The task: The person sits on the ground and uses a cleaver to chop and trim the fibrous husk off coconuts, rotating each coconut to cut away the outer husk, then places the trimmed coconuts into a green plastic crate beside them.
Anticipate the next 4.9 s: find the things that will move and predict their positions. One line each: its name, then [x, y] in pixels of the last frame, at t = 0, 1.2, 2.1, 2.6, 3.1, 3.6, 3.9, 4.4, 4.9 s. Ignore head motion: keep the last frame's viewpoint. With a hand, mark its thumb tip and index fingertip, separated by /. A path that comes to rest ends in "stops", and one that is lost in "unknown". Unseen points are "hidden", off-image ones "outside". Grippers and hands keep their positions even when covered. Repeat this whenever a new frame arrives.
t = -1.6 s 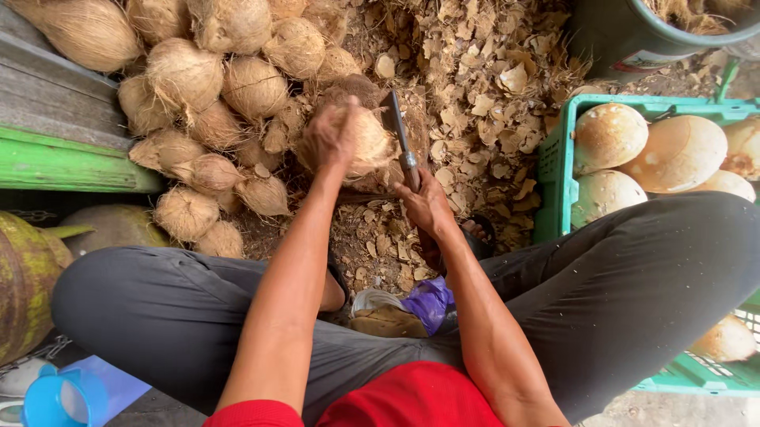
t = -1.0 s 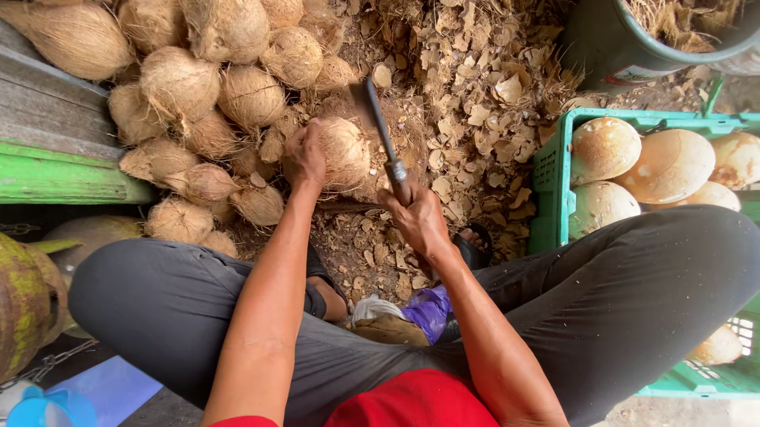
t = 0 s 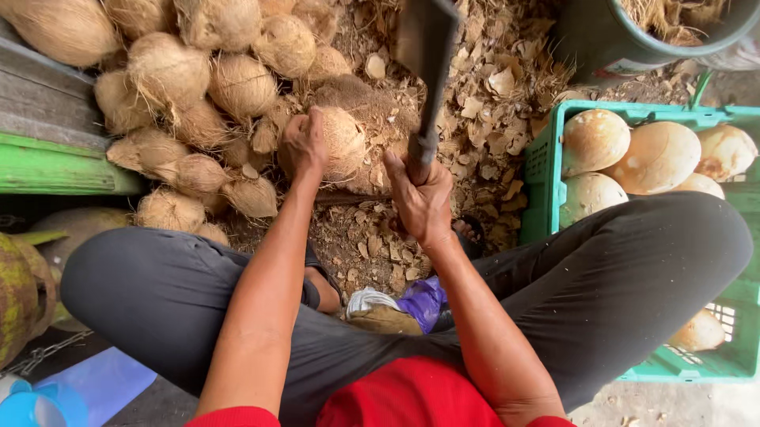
brown fibrous coconut: [331, 145] [331, 144] [345, 135] [349, 140] [345, 145] [345, 150] [347, 145] [348, 151] [348, 153]
wooden-handled cleaver: [427, 125] [456, 132] [444, 102] [424, 123] [437, 104] [392, 170] [398, 164] [401, 161] [391, 170]
left hand: [312, 111]/[316, 130] [325, 113]/[297, 92] [354, 123]/[314, 97] [314, 110]/[325, 121] [311, 124]/[317, 115] [339, 121]/[320, 125] [338, 108]/[328, 122] [348, 114]/[332, 120] [356, 128]/[321, 109]
right hand: [391, 165]/[398, 192] [436, 160]/[441, 172] [423, 155]/[430, 168] [408, 167]/[411, 183] [412, 155]/[412, 174] [390, 202]/[396, 213] [386, 196]/[391, 205] [387, 191]/[395, 203] [386, 203]/[391, 207]

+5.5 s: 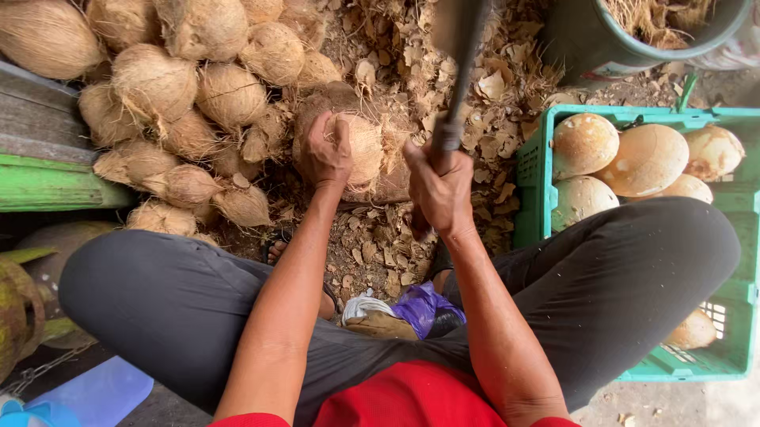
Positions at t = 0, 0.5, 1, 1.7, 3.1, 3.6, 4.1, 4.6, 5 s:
brown fibrous coconut: [349, 149] [352, 150] [327, 156] [329, 159] [328, 147] [326, 144] [334, 142] [324, 149] [316, 150]
wooden-handled cleaver: [452, 116] [459, 120] [381, 175] [435, 120] [448, 195] stops
tuft of coconut husk: hidden hidden [387, 159] [387, 159] [402, 184] [449, 137] hidden hidden hidden
left hand: [336, 123]/[333, 120] [350, 123]/[334, 117] [309, 126]/[310, 130] [311, 133]/[308, 130] [297, 116]/[308, 133] [298, 111]/[304, 115] [357, 141]/[319, 98] [315, 130]/[279, 140] [314, 128]/[284, 133]
right hand: [410, 159]/[423, 182] [413, 162]/[424, 186] [376, 208]/[385, 218] [420, 163]/[425, 169] [388, 200]/[407, 190] [495, 128]/[457, 139] outside [413, 206]/[436, 197] [422, 214]/[457, 206]

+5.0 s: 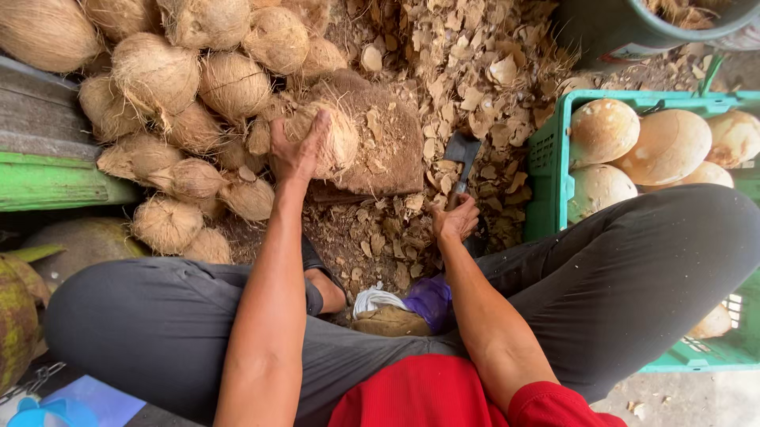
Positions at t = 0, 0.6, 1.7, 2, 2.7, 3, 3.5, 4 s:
wooden-handled cleaver: [461, 184] [449, 177] [451, 95] [402, 128] [409, 132] [403, 111] [394, 123] [385, 142]
left hand: [320, 117]/[288, 122] [320, 101]/[293, 113] [304, 98]/[308, 130] [300, 100]/[311, 131] [297, 103]/[311, 127] [300, 111]/[313, 140] [311, 108]/[319, 134] [319, 99]/[321, 122]
right hand: [428, 203]/[464, 194] [424, 195]/[445, 191] [434, 145]/[440, 147] [409, 181]/[416, 184] [387, 174]/[392, 184] [391, 175]/[401, 189] [386, 175]/[391, 181] [388, 180]/[394, 189]

